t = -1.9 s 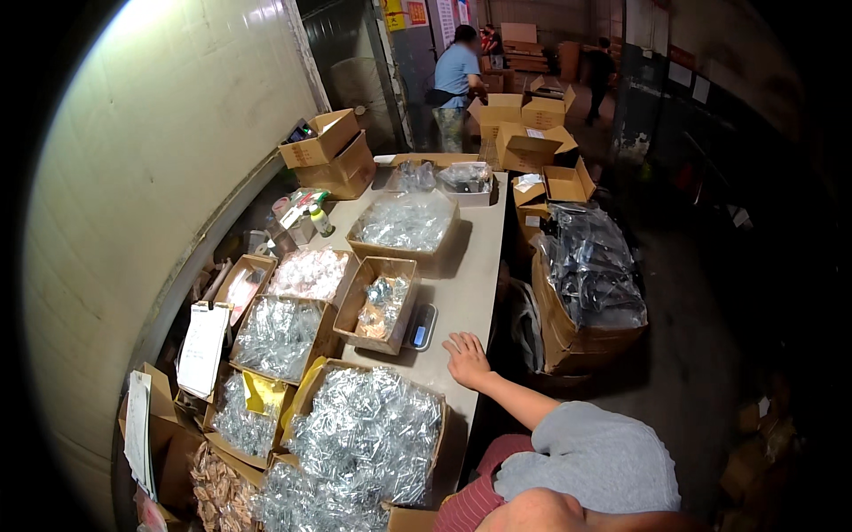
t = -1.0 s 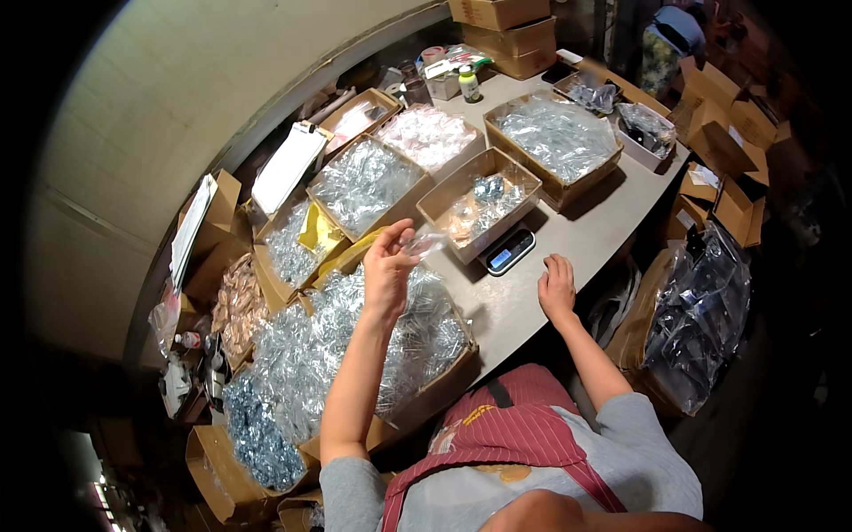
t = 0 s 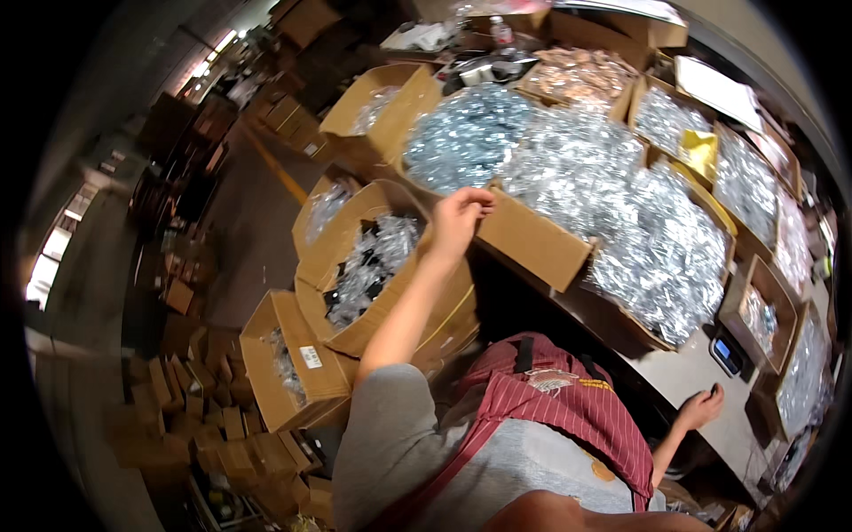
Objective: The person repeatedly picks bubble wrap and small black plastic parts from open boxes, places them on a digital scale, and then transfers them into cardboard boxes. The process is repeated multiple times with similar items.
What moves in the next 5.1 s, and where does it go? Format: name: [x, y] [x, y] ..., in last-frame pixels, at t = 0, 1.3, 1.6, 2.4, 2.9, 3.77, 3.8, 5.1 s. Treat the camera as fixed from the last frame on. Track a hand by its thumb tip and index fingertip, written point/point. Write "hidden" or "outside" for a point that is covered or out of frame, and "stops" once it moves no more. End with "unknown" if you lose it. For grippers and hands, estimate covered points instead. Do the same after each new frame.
clear bag of grey parts: hidden hidden hidden [310, 190] [292, 278] [319, 282] [325, 283] [349, 308]
bagged black furniture legs: hidden hidden hidden hidden [374, 272] [377, 238] [380, 236] [430, 249]
left hand: [478, 205]/[491, 197] [316, 231]/[316, 227] [319, 238]/[317, 231] [289, 192]/[301, 179] [278, 273]/[283, 262] [307, 259]/[319, 265] [313, 259]/[324, 266] [354, 299]/[354, 294]
right hand: [709, 393]/[719, 384] [387, 224]/[378, 218] [378, 232]/[375, 222] [370, 288]/[360, 282] [387, 269]/[372, 267] [382, 253]/[384, 234] [384, 251]/[387, 231] [435, 277]/[435, 256]

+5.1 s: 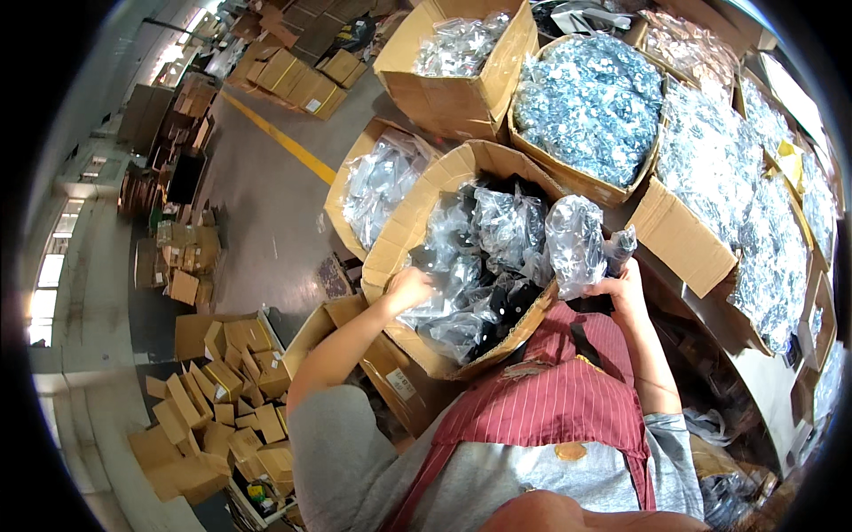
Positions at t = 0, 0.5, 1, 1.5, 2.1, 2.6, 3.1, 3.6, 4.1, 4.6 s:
clear bag of grey parts: [423, 301] [435, 289] [412, 302] [424, 334] [550, 339] [757, 354] [809, 311] stops
bagged black furniture legs: [583, 249] [552, 230] [545, 226] [454, 255] [703, 322] [789, 423] [799, 413] [787, 372] [779, 361] [790, 372]
left hand: [436, 293]/[430, 285] [445, 275]/[437, 271] [442, 302]/[431, 299] [456, 338]/[462, 328] [616, 276]/[629, 297] [779, 368]/[770, 367] [822, 356]/[818, 350] [799, 359]/[791, 364] [781, 374]/[771, 368] [784, 383]/[780, 366]
right hand: [592, 286]/[590, 258] [564, 265]/[563, 235] [552, 260]/[554, 227] [489, 248]/[477, 249] [731, 329]/[710, 293] [791, 437]/[794, 412] [806, 416]/[805, 407] [781, 393]/[775, 372] [771, 381]/[771, 361] [787, 415]/[802, 381]

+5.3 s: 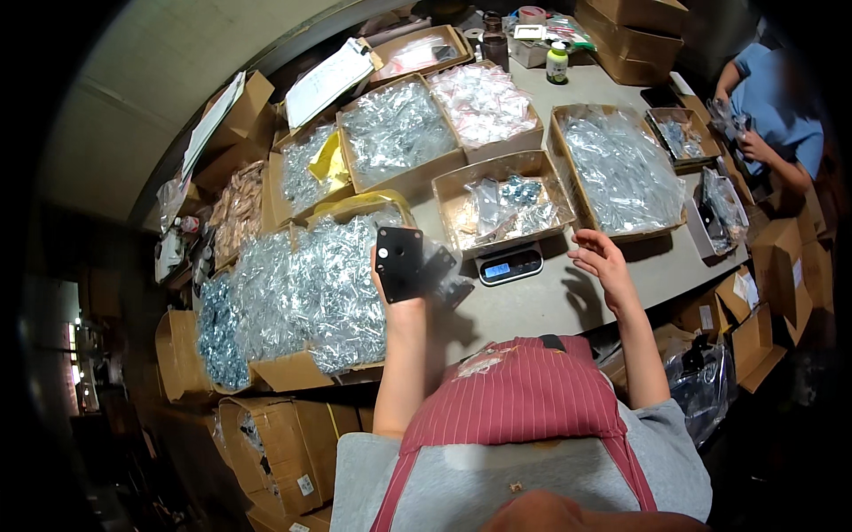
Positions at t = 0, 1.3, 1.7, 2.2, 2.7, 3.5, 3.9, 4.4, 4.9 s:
brown cardboard tray with white side: [503, 203] [594, 147] [629, 194] [581, 256] [593, 293] stops
black and yellow cardboard tray: [754, 343] [754, 343] [754, 343] [754, 343] [754, 343] [754, 340] [751, 336] [758, 342] [743, 275]
bagged black furniture legs: [417, 266] [419, 286] [493, 291] [464, 286] [521, 278] [490, 273] [492, 266] [477, 278] [501, 263]
left hand: [379, 243]/[391, 233] [384, 251]/[414, 238] [470, 283]/[508, 278] [445, 269]/[472, 263] [516, 257]/[536, 262] [482, 248]/[495, 248] [491, 243]/[501, 242] [473, 253]/[483, 254] [497, 242]/[508, 240]
right hand: [581, 250]/[579, 234] [661, 212]/[638, 191] [684, 261]/[662, 237] [646, 310]/[635, 284] [639, 325]/[638, 321] [730, 351]/[732, 342] [728, 344]/[727, 342] [746, 354]/[749, 349] [705, 276]/[710, 262]

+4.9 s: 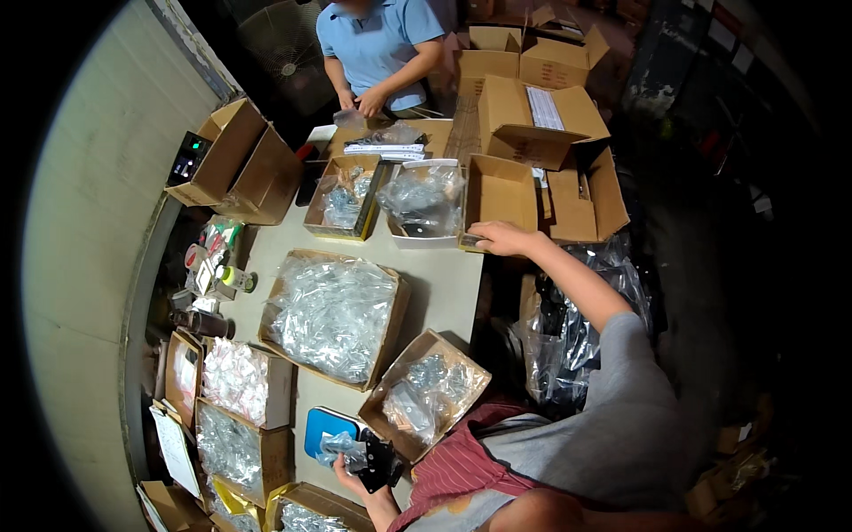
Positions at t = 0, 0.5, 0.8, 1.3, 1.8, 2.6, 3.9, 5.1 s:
brown cardboard tray with white side: [425, 395] [425, 395] [425, 395] [425, 395] [444, 387] [491, 163] [591, 176] [292, 431]
black and yellow cardboard tray: [501, 201] [465, 203] [450, 207] stops
bagged black furniture legs: [361, 458] [354, 475] [346, 472] [350, 499] [355, 498] [379, 381] [450, 195] [441, 203]
left hand: [340, 455]/[347, 439] [330, 475]/[339, 463] [324, 472]/[327, 461] [328, 499]/[333, 486] [330, 498]/[332, 485] [374, 366]/[386, 362] [458, 194]/[448, 197] [215, 510]/[215, 505]
right hand: [480, 250]/[471, 235] [442, 252]/[437, 228] [419, 255]/[419, 228] [422, 301]/[431, 289] [508, 373]/[488, 369] [522, 184]/[541, 160] [626, 237]/[661, 200] [324, 392]/[323, 389]

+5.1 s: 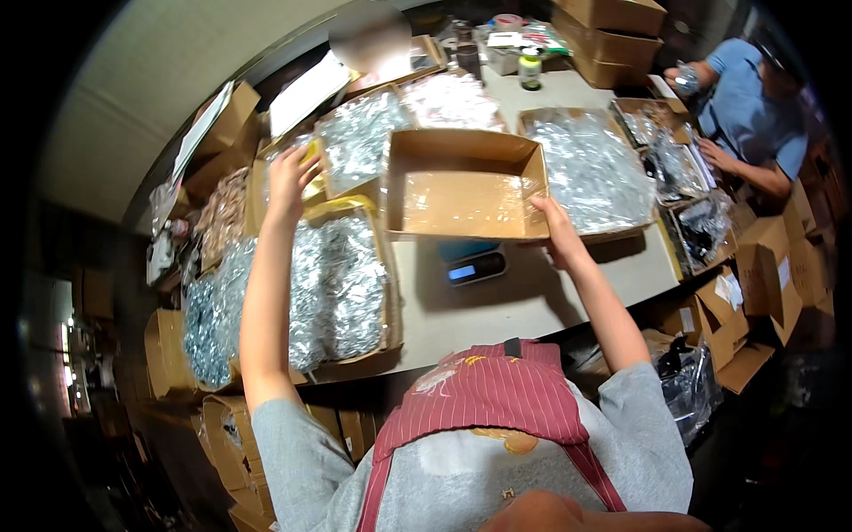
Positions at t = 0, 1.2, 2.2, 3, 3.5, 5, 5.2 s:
brown cardboard tray with white side: [467, 185] [457, 208] stops
packet of wooden dowels: hidden [220, 220] [485, 224] stops
small packet of screws: hidden hidden [306, 168] [406, 189] [448, 232] stops
packet of white plastic parts: hidden hidden hidden hidden [445, 111] [465, 206] [465, 206]
left hand: [303, 147]/[302, 147] [225, 213]/[219, 206] [302, 155]/[310, 154] [410, 173]/[406, 178] [458, 123]/[454, 107] [381, 196]/[372, 184] [340, 230]/[327, 225]
right hand: [536, 199]/[525, 196] [586, 290]/[584, 282] [572, 292]/[576, 285] [557, 286]/[555, 280] [610, 286]/[609, 280] [607, 281]/[603, 274] [607, 281]/[604, 273]

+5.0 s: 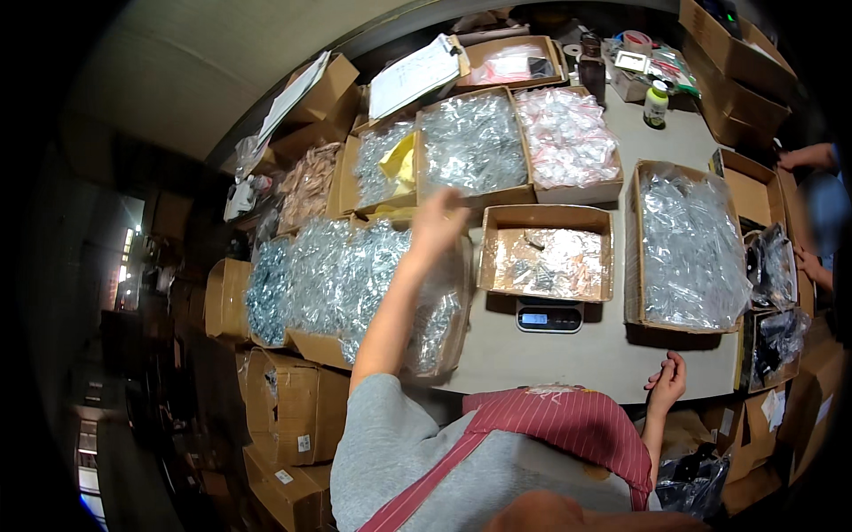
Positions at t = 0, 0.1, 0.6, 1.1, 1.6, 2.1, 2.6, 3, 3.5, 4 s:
bunch of metal hardware packets: hidden hidden [360, 242] [313, 287] [283, 299] [280, 320] [279, 309] [502, 243] [530, 250] [530, 250]
left hand: [470, 219]/[463, 201] [421, 238]/[409, 227] [361, 239]/[363, 241] [322, 284]/[314, 277] [273, 285]/[276, 282] [282, 320]/[277, 313] [268, 277]/[276, 283] [489, 212]/[495, 217] [329, 289]/[338, 281] [277, 378]/[273, 374]
right hand: [670, 362]/[669, 354] [670, 362]/[670, 352] [676, 358]/[678, 350] [642, 362]/[649, 350] [632, 368]/[644, 356] [631, 369]/[643, 357] [612, 370]/[624, 358] [597, 373]/[609, 359] [607, 369]/[614, 355] [329, 354]/[319, 342]

